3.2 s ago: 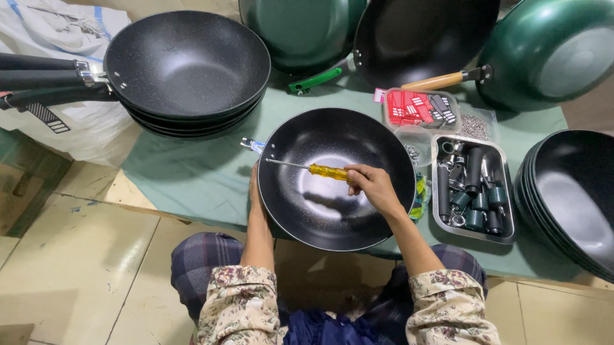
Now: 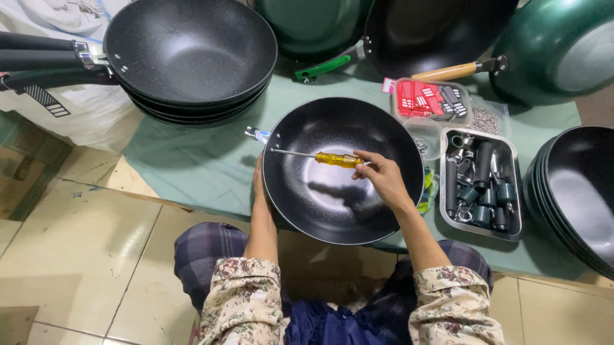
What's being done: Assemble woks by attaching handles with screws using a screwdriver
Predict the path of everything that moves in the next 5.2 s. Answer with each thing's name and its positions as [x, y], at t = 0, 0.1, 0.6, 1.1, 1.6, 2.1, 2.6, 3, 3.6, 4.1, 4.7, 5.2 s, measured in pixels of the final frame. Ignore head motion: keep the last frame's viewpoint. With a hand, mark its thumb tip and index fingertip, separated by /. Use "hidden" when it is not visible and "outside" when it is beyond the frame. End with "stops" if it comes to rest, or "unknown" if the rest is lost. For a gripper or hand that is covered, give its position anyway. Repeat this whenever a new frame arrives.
yellow-handled screwdriver: [325, 158] [325, 158] [324, 160] [325, 162] [349, 152] [482, 149] [517, 195] [472, 189] [449, 181] [449, 200] stops
black wok with bare metal bracket: hidden hidden hidden [346, 169] [346, 169] [346, 169] [346, 169] [346, 169] [346, 169] [346, 169] [354, 182] [350, 169]
right hand: [357, 167]/[354, 153] [357, 168]/[354, 154] [357, 169]/[354, 158] [358, 170]/[354, 159] [382, 164]/[379, 151] [509, 176]/[515, 163] [537, 211]/[546, 203] [468, 205]/[477, 196] [440, 204]/[439, 203] [457, 177]/[452, 177] [449, 186]/[447, 159] [422, 212]/[432, 201]

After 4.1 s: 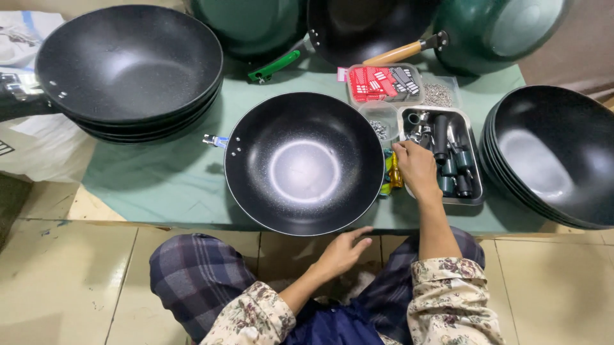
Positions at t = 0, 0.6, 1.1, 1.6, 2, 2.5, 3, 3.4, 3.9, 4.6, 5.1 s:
black wok with bare metal bracket: [304, 164] [305, 168] [301, 157] [282, 143] stops
long black wok handle: [408, 161] [408, 161] [408, 161] [408, 161] [408, 161] [408, 161] [408, 161] [408, 161] [408, 161] [412, 160] [438, 132]
left hand: [369, 240]/[371, 229] [322, 246]/[318, 237] [264, 223]/[266, 231] [278, 208]/[248, 203] [260, 202]/[240, 199] [247, 197]/[233, 200] [245, 192]/[232, 192] [264, 189]/[248, 175] [414, 183]/[424, 176] [426, 202]/[425, 198] [380, 174]/[387, 166]
right hand: [396, 147]/[394, 148] [385, 155]/[382, 130] [367, 185]/[377, 174] [328, 207]/[323, 200] [359, 172]/[342, 163] [332, 196]/[329, 189] [306, 207]/[295, 203] [321, 189]/[311, 184] [433, 146]/[427, 140] [408, 163]/[423, 165] [437, 131]/[444, 129]

